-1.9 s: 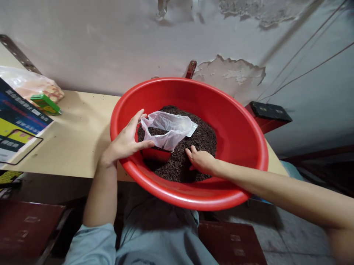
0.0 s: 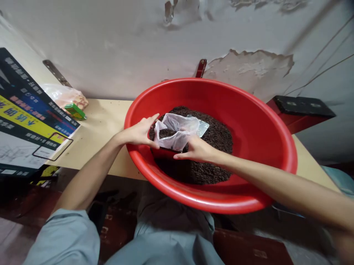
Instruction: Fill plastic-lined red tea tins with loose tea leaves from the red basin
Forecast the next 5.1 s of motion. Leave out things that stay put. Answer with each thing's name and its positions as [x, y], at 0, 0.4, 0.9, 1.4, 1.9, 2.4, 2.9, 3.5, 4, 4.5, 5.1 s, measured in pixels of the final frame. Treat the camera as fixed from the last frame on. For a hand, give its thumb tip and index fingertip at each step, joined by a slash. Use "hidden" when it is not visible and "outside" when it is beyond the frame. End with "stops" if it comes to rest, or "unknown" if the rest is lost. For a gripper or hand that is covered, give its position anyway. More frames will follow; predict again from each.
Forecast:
red tea tin: [165, 152] [165, 153] [165, 153] [165, 153] [164, 153] [161, 158] [164, 156] [167, 156] [164, 150] [168, 156] [175, 156]
clear plastic liner bag: [176, 132] [172, 135] [173, 133] [171, 144] [166, 140] [158, 149] [164, 142] [168, 148] [161, 134] [169, 139] [176, 142]
left hand: [160, 148]/[163, 115] [160, 129]/[155, 127] [151, 138]/[157, 118] [171, 132]/[173, 135] [150, 146]/[166, 127] [178, 131]/[197, 132] [167, 156]/[155, 123] [167, 136]/[186, 133] [158, 147]/[151, 128] [164, 146]/[176, 107] [171, 159]/[182, 123]
right hand: [173, 155]/[169, 132] [183, 131]/[189, 133] [191, 148]/[180, 122] [164, 138]/[167, 137] [169, 137]/[160, 139] [157, 158]/[159, 155] [166, 138]/[157, 134] [169, 156]/[172, 153] [164, 132]/[161, 133] [172, 130]/[169, 136] [182, 135]/[179, 140]

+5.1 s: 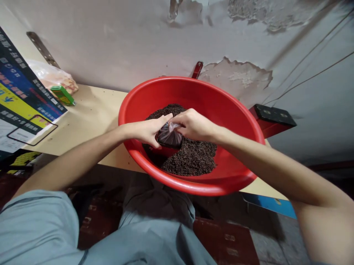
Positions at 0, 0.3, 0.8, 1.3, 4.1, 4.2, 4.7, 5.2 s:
red tea tin: [167, 147] [161, 144] [161, 146] [159, 144] [170, 119] [162, 129] [158, 142] [160, 141]
clear plastic liner bag: [169, 134] [162, 134] [160, 135] [160, 134] [188, 109] [169, 118] [158, 131] [162, 132]
left hand: [162, 150]/[176, 117] [154, 148]/[167, 122] [152, 148]/[157, 124] [150, 144]/[158, 132] [153, 109]/[151, 85] [157, 117]/[158, 101] [155, 138]/[156, 132] [157, 136]/[157, 133]
right hand: [175, 128]/[172, 133] [165, 147]/[161, 132] [176, 135]/[160, 132] [161, 149]/[164, 136] [175, 126]/[193, 84] [163, 136]/[172, 94] [165, 144]/[159, 127] [177, 119]/[177, 116]

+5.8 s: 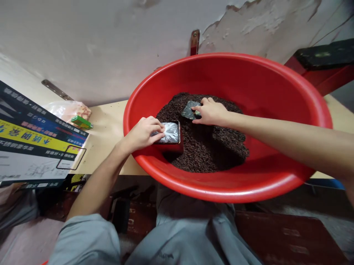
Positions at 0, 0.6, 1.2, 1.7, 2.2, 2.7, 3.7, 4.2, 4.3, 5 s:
red tea tin: [170, 143] [171, 143] [172, 143] [168, 142] [160, 146] [163, 146] [167, 148] [174, 149] stops
black tin lid with gold emblem: [192, 110] [193, 109] [191, 106] [168, 113] [154, 132] [158, 133] [161, 134] [166, 140] [166, 139] [168, 136]
left hand: [165, 134]/[163, 135] [165, 133]/[168, 132] [166, 141]/[166, 133] [157, 144]/[165, 138] [142, 150]/[144, 136] [159, 147]/[163, 119] [161, 147]/[164, 121] [162, 152]/[159, 120] [163, 152]/[155, 119] [163, 142]/[158, 124]
right hand: [189, 122]/[192, 109] [193, 121]/[192, 110] [188, 116]/[189, 105] [172, 120]/[167, 108] [162, 145]/[153, 126] [159, 145]/[158, 125] [162, 145]/[163, 126] [160, 124]/[167, 126] [159, 121]/[167, 126] [162, 117]/[162, 123]

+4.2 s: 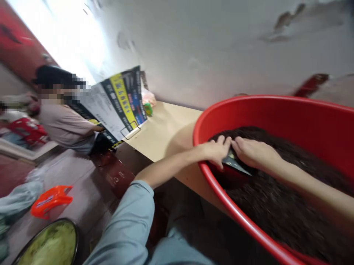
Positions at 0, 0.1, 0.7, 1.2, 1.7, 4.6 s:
red tea tin: [233, 175] [233, 175] [231, 173] [229, 166] hidden [347, 202]
black tin lid with gold emblem: [235, 162] [235, 161] [237, 159] [226, 154] [227, 149] [264, 137]
left hand: [220, 170]/[230, 138] [221, 170]/[226, 136] [227, 161]/[224, 141] [225, 169]/[228, 138] [230, 168]/[229, 132] [326, 102]/[313, 119]
right hand: [233, 143]/[234, 148] [231, 140]/[232, 148] [235, 137]/[227, 143] [229, 149]/[224, 147] [228, 146]/[233, 133] outside

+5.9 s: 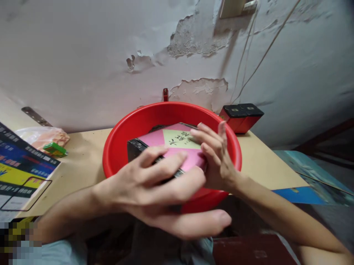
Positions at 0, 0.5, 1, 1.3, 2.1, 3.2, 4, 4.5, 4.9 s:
red tea tin: [171, 151] [236, 136] [265, 130] [256, 131] [253, 133] stops
black tin lid with gold emblem: [145, 155] [241, 129] [280, 119] [264, 123] [261, 126] stops
left hand: [190, 203]/[196, 180] [183, 168]/[200, 155] [174, 166]/[186, 156] [179, 160]/[189, 151] [163, 151]/[168, 151] [166, 137]/[169, 134] [165, 134]/[169, 131] stops

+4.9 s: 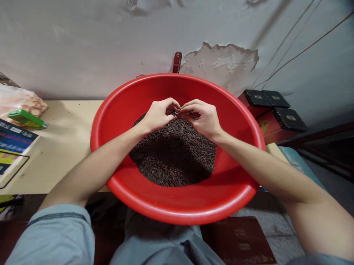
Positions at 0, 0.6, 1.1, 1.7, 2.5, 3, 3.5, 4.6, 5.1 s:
left hand: [175, 116]/[180, 111] [174, 118]/[179, 114] [179, 116]/[180, 116] [178, 115]/[183, 116] [179, 114]/[183, 116] [179, 114]/[183, 116] [173, 119]/[176, 124] [178, 114]/[184, 107] [180, 118]/[182, 101]
right hand: [179, 113]/[178, 115] [178, 116]/[176, 117] [181, 114]/[180, 116] [182, 113]/[181, 114] [183, 112]/[182, 113] [181, 114]/[179, 116] [182, 115]/[179, 117] [174, 119]/[179, 114] [175, 118]/[176, 115]

